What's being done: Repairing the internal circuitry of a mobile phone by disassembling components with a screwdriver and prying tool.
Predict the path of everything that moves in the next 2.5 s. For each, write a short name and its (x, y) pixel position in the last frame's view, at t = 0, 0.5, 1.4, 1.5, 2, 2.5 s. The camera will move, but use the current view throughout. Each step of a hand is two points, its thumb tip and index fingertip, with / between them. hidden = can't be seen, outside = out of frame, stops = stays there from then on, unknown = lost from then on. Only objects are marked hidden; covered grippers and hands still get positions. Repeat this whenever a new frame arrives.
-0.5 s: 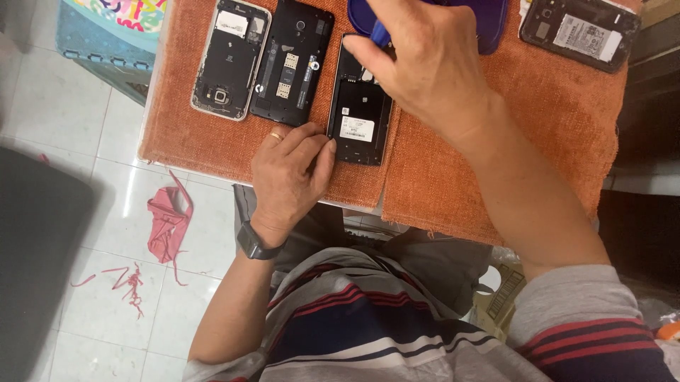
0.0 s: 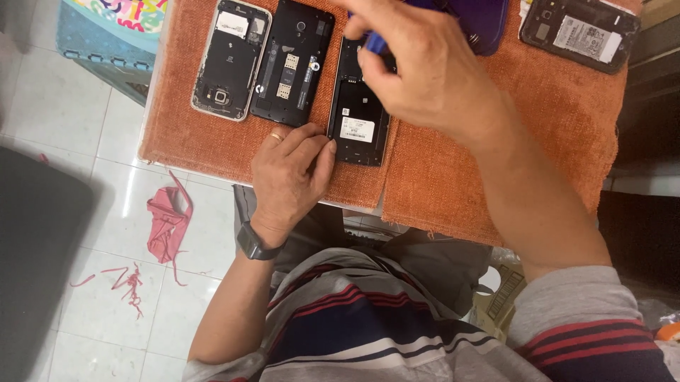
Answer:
right hand: (372, 40)/(342, 4) (349, 34)/outside (361, 44)/(349, 3) (362, 35)/outside (359, 39)/(372, 14) (369, 39)/(368, 4)

